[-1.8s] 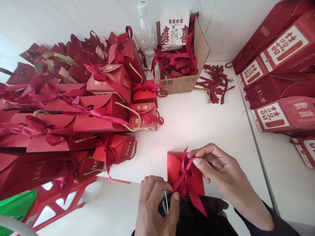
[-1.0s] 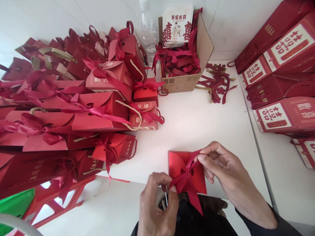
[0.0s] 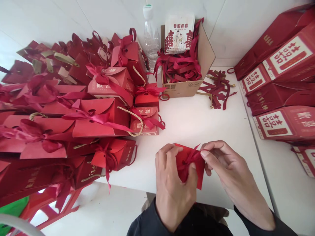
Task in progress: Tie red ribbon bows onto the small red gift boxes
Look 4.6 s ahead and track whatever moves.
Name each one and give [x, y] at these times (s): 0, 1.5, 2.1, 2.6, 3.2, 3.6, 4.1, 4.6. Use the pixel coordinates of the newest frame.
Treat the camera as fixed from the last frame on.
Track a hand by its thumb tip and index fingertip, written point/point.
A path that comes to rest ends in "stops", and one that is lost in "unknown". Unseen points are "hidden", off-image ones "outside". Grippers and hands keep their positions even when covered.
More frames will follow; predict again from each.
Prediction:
red satin ribbon bow: [188, 163] [188, 170] [191, 165] [193, 161] [193, 165] [190, 167] stops
left hand: [185, 163]/[182, 150] [171, 183]/[174, 193] [187, 173]/[187, 163] [182, 167]/[189, 169] [185, 173]/[189, 168] [173, 185]/[179, 191] [173, 186]/[181, 192] [185, 180]/[185, 173]
right hand: [200, 148]/[202, 153] [201, 150]/[203, 155] [198, 156]/[197, 159] [197, 149]/[198, 156] [202, 161]/[200, 161] [201, 161]/[199, 165] [202, 165]/[197, 165] [199, 164]/[197, 167]

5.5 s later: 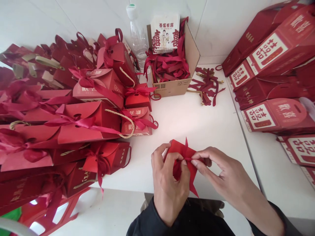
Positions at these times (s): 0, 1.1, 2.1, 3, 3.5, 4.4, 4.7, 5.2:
small bright red gift box: [183, 163] [182, 164] [182, 166] [186, 166] [184, 168] [183, 174] [184, 175] [180, 171]
red satin ribbon bow: [186, 160] [184, 164] [185, 166] [185, 163] [185, 166] [182, 172] [183, 171] [179, 168]
left hand: [178, 161]/[183, 161] [165, 176]/[171, 177] [162, 173]/[166, 176] [178, 165]/[184, 159] [173, 178]/[171, 184] [165, 183]/[169, 172] [175, 179]/[181, 181] [163, 167]/[162, 176]
right hand: [194, 159]/[193, 163] [196, 159]/[196, 163] [197, 160]/[198, 165] [191, 145]/[189, 149] [198, 159]/[196, 151] [200, 164]/[195, 158] [201, 166]/[193, 160] [199, 167]/[195, 167]

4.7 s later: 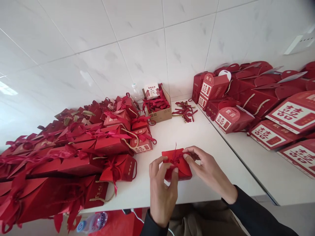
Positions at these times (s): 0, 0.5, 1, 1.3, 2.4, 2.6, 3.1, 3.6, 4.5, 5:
small bright red gift box: [177, 165] [175, 164] [174, 163] [175, 164] [172, 165] [172, 167] [175, 171] [178, 173] stops
red satin ribbon bow: [176, 161] [173, 161] [172, 161] [173, 162] [171, 163] [172, 163] [172, 166] [177, 170] stops
left hand: [171, 169]/[175, 169] [161, 161]/[163, 173] [160, 157]/[163, 165] [160, 169]/[157, 169] [157, 169]/[157, 170] [171, 171]/[165, 166] [161, 168]/[164, 172] [161, 173]/[166, 170] [167, 174]/[170, 176] [166, 172]/[171, 177]
right hand: [184, 152]/[183, 154] [185, 156]/[186, 160] [184, 153]/[188, 165] [185, 155]/[185, 159] [185, 137]/[186, 141] [182, 155]/[184, 150] [178, 152]/[178, 155] [182, 152]/[181, 151] [184, 160]/[184, 163] [185, 157]/[188, 165]

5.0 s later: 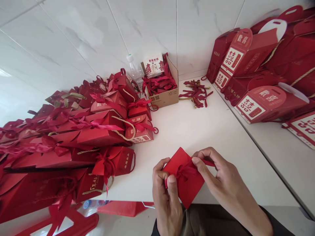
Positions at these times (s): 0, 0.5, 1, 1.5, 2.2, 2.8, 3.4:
red satin ribbon bow: [183, 171] [179, 177] [185, 171] [192, 172] [187, 176] stops
left hand: [167, 173]/[173, 178] [171, 178]/[174, 178] [170, 174]/[175, 177] [186, 194]/[190, 181] [176, 176]/[180, 179] [173, 176]/[179, 180] [167, 177]/[170, 183]
right hand: [193, 156]/[195, 164] [186, 176]/[183, 177] [197, 170]/[194, 169] [201, 168]/[192, 153] [201, 170]/[192, 163] [199, 170]/[193, 172] [202, 166]/[196, 160]

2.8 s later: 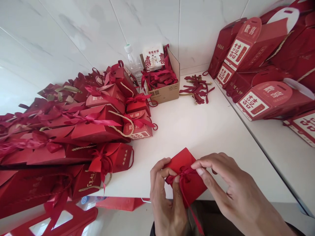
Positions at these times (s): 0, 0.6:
left hand: [172, 173]/[179, 177] [166, 174]/[169, 180]
right hand: [200, 167]/[194, 170] [203, 164]/[196, 158]

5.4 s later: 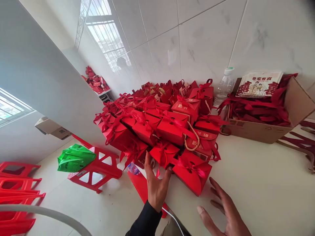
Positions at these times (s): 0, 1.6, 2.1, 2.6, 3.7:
small bright red gift box: [192, 172] [150, 174] [170, 149] stops
red gift box with white label and rounded flap: hidden hidden outside outside [300, 198]
left hand: [167, 166]/[147, 152] [150, 188]/[140, 182] [195, 160]/[188, 152] [276, 177]/[278, 182] [294, 211]/[276, 159]
right hand: [202, 201]/[209, 181] [186, 202]/[182, 188] unknown

